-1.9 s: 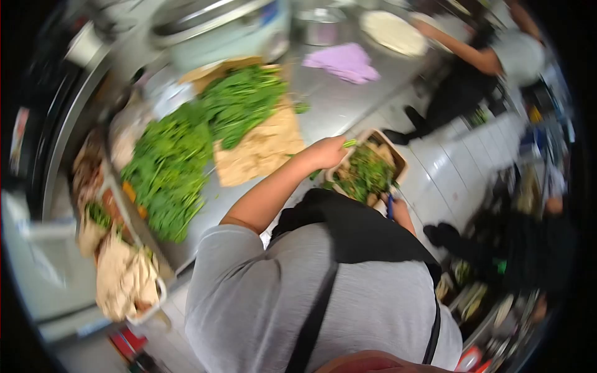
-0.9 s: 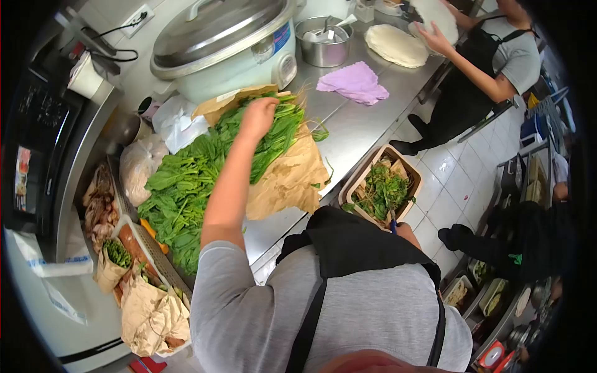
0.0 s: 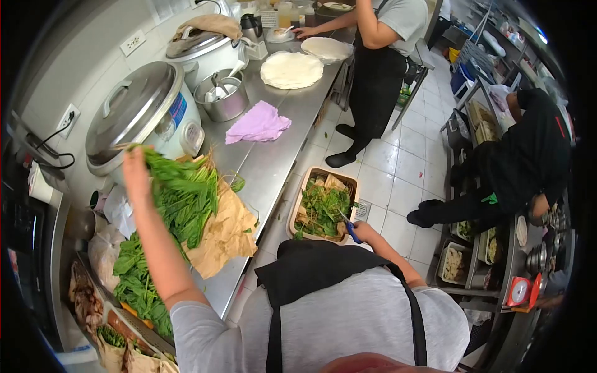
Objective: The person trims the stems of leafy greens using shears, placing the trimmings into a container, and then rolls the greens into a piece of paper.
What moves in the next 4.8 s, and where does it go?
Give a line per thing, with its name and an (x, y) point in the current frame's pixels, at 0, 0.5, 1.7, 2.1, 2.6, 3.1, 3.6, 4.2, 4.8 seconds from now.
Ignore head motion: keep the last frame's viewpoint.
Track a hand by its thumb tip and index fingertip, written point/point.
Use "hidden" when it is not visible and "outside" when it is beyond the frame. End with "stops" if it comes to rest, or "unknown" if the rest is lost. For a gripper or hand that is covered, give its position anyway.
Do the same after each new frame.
blue-handled shears: (348, 225) (353, 231) (321, 211) (347, 221) (344, 192) (333, 184) (356, 168) (340, 170) (330, 174)
bunch of leafy greens: (162, 168) (245, 182) (275, 192) (312, 200) (324, 201) (321, 212) (308, 207) (311, 214) (302, 213)
left hand: (139, 147)/(144, 146) (246, 174)/(239, 166) (293, 192)/(291, 188) (318, 202)/(316, 196) (324, 186)/(328, 186) (326, 199)/(328, 192) (307, 193)/(312, 190) (318, 201)/(320, 202) (310, 194)/(311, 198)
right hand: (342, 230)/(354, 233) (347, 237)/(356, 239) (312, 213)/(322, 226) (338, 221)/(349, 235) (336, 203)/(341, 202) (325, 194)/(325, 198) (345, 177)/(345, 176) (334, 180)/(336, 179) (328, 184)/(327, 181)

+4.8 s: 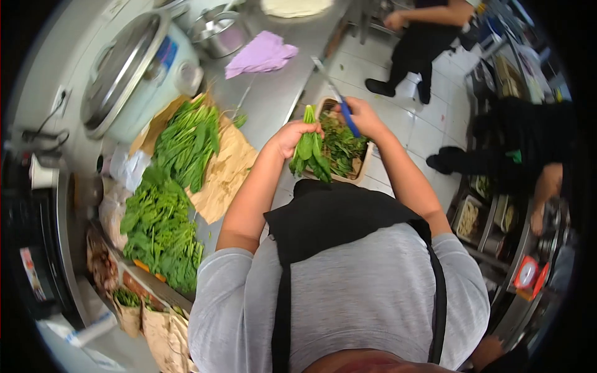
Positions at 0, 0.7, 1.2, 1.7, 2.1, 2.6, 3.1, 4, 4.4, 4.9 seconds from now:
blue-handled shears: (341, 103) (340, 133) (345, 141) (353, 147) (348, 149) (362, 157) (352, 157) (322, 126) (303, 80) (296, 89)
bunch of leafy greens: (309, 146) (144, 195) hidden hidden hidden hidden hidden hidden hidden hidden
bunch of leafy greens: hidden hidden (166, 139) (197, 119) (311, 130) (246, 118) (171, 128) (205, 115) (237, 131) (277, 116)
left hand: (318, 125)/(320, 130) (153, 197)/(140, 187) (169, 129)/(164, 127) (200, 108)/(197, 106) (323, 123)/(318, 121) (257, 113)/(252, 112) (174, 123)/(168, 125) (174, 102)/(181, 99) (216, 115)/(224, 113) (273, 93)/(280, 90)
right hand: (340, 114)/(338, 111) (336, 146)/(338, 142) (341, 151)/(343, 150) (348, 158)/(352, 158) (339, 158)/(348, 162) (355, 161)/(365, 171) (344, 160)/(352, 167) (311, 137)/(321, 142) (290, 92)/(293, 90) (283, 104)/(288, 100)

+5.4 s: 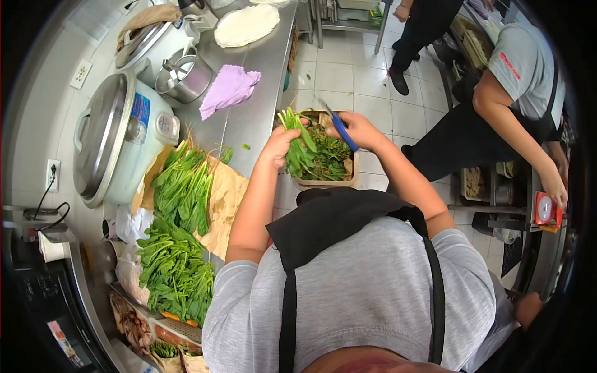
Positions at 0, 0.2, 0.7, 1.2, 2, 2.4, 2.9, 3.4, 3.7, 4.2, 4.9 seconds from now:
blue-handled shears: (337, 122) (351, 144) (352, 142) (355, 150) (318, 126) (318, 109) (338, 111) (321, 123) (317, 131) (331, 142) (338, 151)
bunch of leafy greens: (298, 142) (302, 137) (315, 142) (311, 144) (275, 127) (292, 141) (232, 143) (133, 228) (158, 234) hidden hidden
left hand: (301, 131)/(305, 122) (304, 122)/(309, 120) (321, 124)/(327, 128) (318, 129)/(323, 130) (253, 116)/(262, 110) (304, 133)/(305, 121) (234, 127)/(238, 128) (134, 223)/(128, 215) (172, 238)/(158, 228) (201, 188)/(183, 175) (183, 172)/(177, 180)
right hand: (327, 133)/(335, 129) (344, 156)/(356, 156) (343, 150)/(357, 155) (345, 155)/(352, 162) (311, 139)/(313, 141) (313, 126)/(314, 128) (330, 123)/(332, 123) (316, 137)/(317, 134) (311, 145)/(312, 142) (325, 155)/(327, 152) (333, 164)/(335, 160)

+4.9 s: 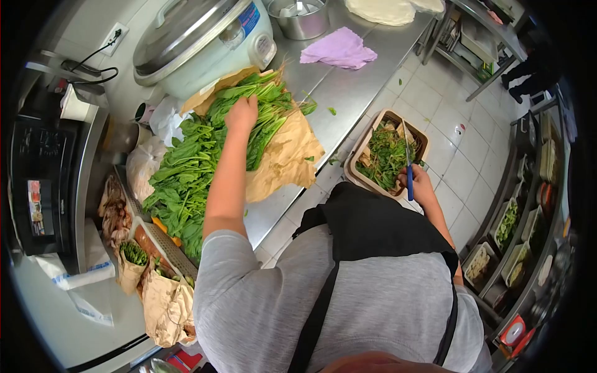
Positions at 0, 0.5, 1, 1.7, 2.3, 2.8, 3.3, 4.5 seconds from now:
blue-handled shears: (409, 168) (400, 168) (396, 168) (387, 159) (361, 155) (358, 165) (392, 169) (408, 178)
bunch of leafy greens: hidden hidden (253, 113) (212, 129) (312, 119) (313, 133) (353, 138) (381, 161)
left hand: (259, 99)/(246, 102) (231, 86)/(232, 86) (264, 112)/(259, 105) (198, 108)/(198, 106) (319, 127)/(309, 116) (314, 148)/(302, 130) (360, 141)/(354, 131) (390, 160)/(384, 151)
right hand: (400, 176)/(403, 174) (392, 177)/(395, 173) (389, 178)/(392, 176) (380, 169)/(386, 169) (355, 165)/(364, 165) (350, 174)/(359, 177) (382, 177)/(389, 184) (401, 179)/(404, 192)

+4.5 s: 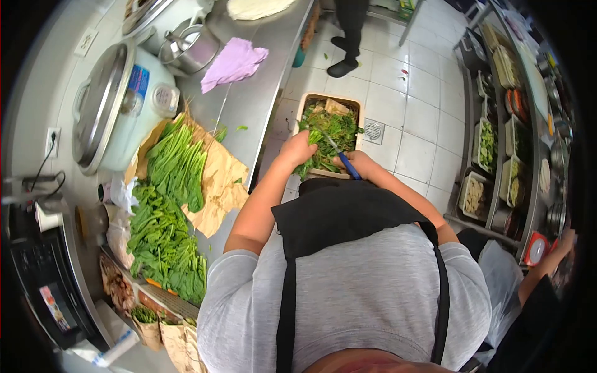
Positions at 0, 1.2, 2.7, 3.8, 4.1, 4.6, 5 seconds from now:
blue-handled shears: (341, 156) (342, 169) hidden (337, 169) (315, 165) (327, 153) (343, 150)
bunch of leafy greens: hidden (188, 165) (187, 172) (223, 159) (208, 150) (276, 144) (302, 141)
left hand: (315, 147)/(307, 140) (201, 167)/(188, 154) (196, 179)/(190, 167) (233, 162)/(212, 149) (213, 149)/(213, 142) (285, 144)/(291, 138) (312, 139)/(317, 135)
right hand: (332, 160)/(345, 170) (334, 173)/(350, 175) unknown

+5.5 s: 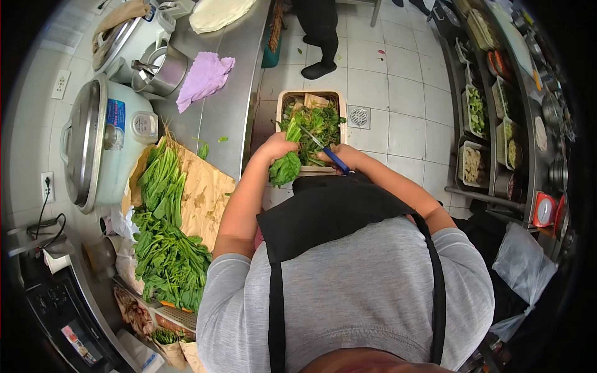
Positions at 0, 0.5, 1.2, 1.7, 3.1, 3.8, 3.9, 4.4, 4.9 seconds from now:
blue-handled shears: (327, 151) (330, 154) (297, 164) (337, 160) (333, 167) (330, 169) (329, 169) (328, 170) (338, 167)
bunch of leafy greens: (288, 151) (283, 152) (263, 187) (200, 212) hidden hidden hidden hidden hidden
bunch of leafy greens: hidden hidden hidden hidden hidden (139, 194) (143, 196) (181, 192) (138, 208)
left hand: (297, 147)/(299, 143) (289, 151)/(287, 144) (274, 176)/(278, 163) (201, 203)/(195, 187) (174, 187)/(160, 181) (126, 191)/(131, 188) (130, 187)/(130, 185) (189, 197)/(177, 192) (120, 205)/(118, 195)
right hand: (316, 153)/(333, 167) (320, 157)/(335, 166) (290, 170)/(306, 176) (327, 167)/(345, 162) (326, 176)/(345, 172) (325, 179)/(340, 173) (324, 180)/(338, 173) (325, 182)/(339, 175) (338, 181)/(349, 175)

